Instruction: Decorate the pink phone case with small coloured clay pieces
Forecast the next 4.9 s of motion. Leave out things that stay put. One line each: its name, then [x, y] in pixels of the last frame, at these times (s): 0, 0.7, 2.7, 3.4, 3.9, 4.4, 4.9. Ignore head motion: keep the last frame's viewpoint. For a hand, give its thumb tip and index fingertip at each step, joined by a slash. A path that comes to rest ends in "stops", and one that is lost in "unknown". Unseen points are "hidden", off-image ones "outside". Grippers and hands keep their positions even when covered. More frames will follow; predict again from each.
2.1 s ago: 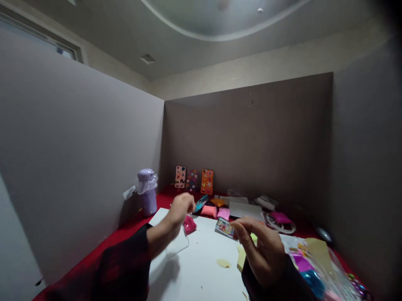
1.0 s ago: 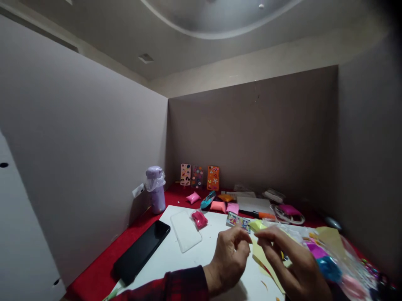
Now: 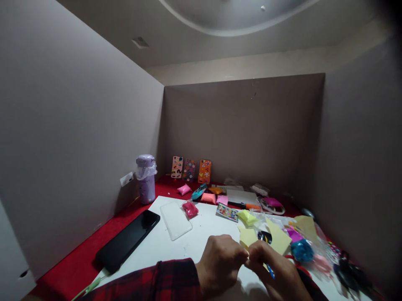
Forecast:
thin yellow-orange clay strip: [247, 251] [253, 261] [248, 249] [250, 253] stops
left hand: [242, 263]/[251, 269] [253, 257]/[251, 257] [249, 242]/[245, 250] [256, 255]/[246, 253] [258, 264]/[245, 261] [259, 252]/[247, 260] [250, 265]/[246, 263]
right hand: [249, 257]/[255, 269] [252, 250]/[249, 253] [253, 244]/[251, 253] [249, 254]/[249, 267] [251, 259]/[250, 272] [249, 259]/[248, 270] [248, 259]/[251, 273]

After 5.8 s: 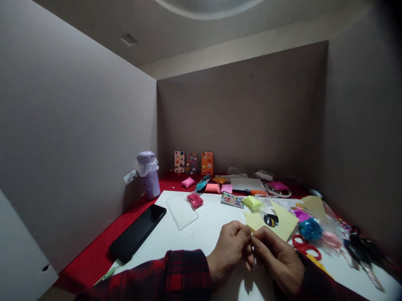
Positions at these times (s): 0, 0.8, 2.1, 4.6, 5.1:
left hand: [254, 223]/[249, 236] [255, 223]/[250, 240] [254, 221]/[252, 243] [245, 168]/[241, 163] [195, 155]/[191, 152]

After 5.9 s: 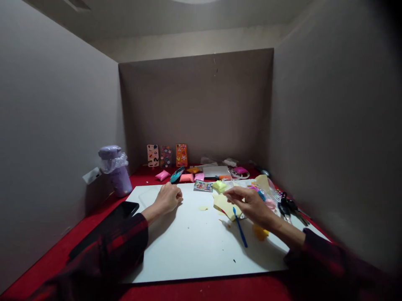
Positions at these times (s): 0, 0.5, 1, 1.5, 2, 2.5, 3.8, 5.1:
left hand: [183, 194]/[182, 190] [198, 197]/[195, 195] [212, 205]/[210, 203] [210, 200]/[208, 200] [215, 204]/[212, 205] [218, 207]/[214, 209] [235, 219]/[239, 219] [254, 209]/[251, 214]
right hand: [229, 195]/[225, 198] [232, 212]/[231, 218] [228, 221]/[228, 223] [224, 216]/[223, 222] [228, 209]/[226, 214] [227, 201]/[226, 205] [245, 192]/[248, 194] [256, 218]/[259, 220]

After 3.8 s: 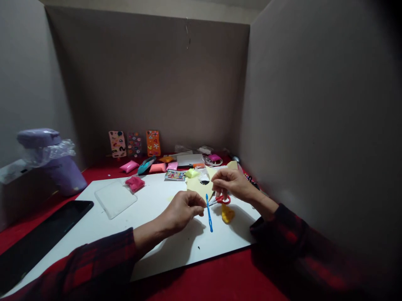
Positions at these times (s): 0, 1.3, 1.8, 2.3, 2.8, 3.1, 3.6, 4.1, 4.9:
yellow clay lump: [227, 214] [227, 214] [226, 214] [226, 214] [225, 214] [210, 206] [199, 204] [201, 198] [210, 185]
left hand: [200, 209]/[205, 209] [220, 197]/[217, 202] [198, 198]/[199, 200] [197, 204]/[195, 206] [195, 207]/[197, 206] [192, 210]/[197, 204] [201, 206]/[192, 216] [199, 207]/[191, 213] [182, 193]/[185, 190]
right hand: [211, 181]/[215, 182] [222, 205]/[224, 207] [221, 206]/[224, 207] [229, 213]/[222, 208] [227, 211]/[225, 205] [210, 203]/[210, 205] [199, 199]/[200, 202] [201, 195]/[201, 197] [212, 181]/[213, 184]

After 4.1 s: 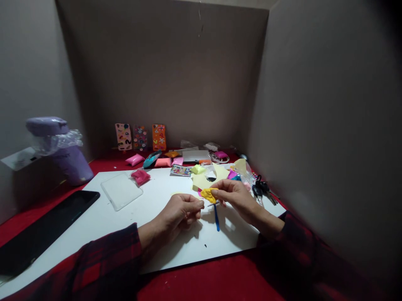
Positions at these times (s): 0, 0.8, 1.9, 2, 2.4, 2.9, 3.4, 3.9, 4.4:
yellow clay lump: [209, 195] [219, 181] [242, 162] [242, 163] [226, 176] [197, 201] [197, 212] [196, 214] [195, 210]
left hand: [208, 203]/[200, 210] [190, 188]/[193, 185] [218, 158]/[218, 161] [226, 154]/[226, 157] [223, 164]/[223, 174] [197, 199]/[192, 204] [205, 206]/[198, 217] [203, 205]/[194, 215] [196, 199]/[199, 211]
right hand: [211, 191]/[210, 193] [221, 178]/[222, 181] [248, 162]/[246, 162] [248, 161]/[246, 162] [230, 171]/[228, 174] [205, 196]/[202, 199] [199, 216]/[208, 215] [194, 222]/[201, 229] [201, 213]/[203, 228]

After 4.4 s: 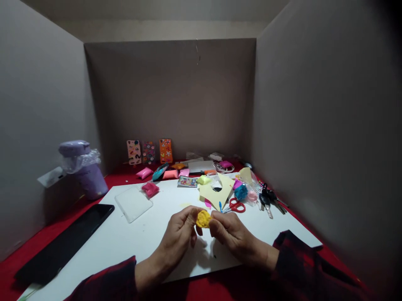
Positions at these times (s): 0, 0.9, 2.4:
yellow clay lump: [203, 219] [202, 220] [196, 208]
left hand: [204, 208]/[207, 220] [207, 203]/[204, 224] [197, 198]/[201, 210]
right hand: [209, 222]/[212, 237] [201, 225]/[207, 214] [201, 213]/[199, 215]

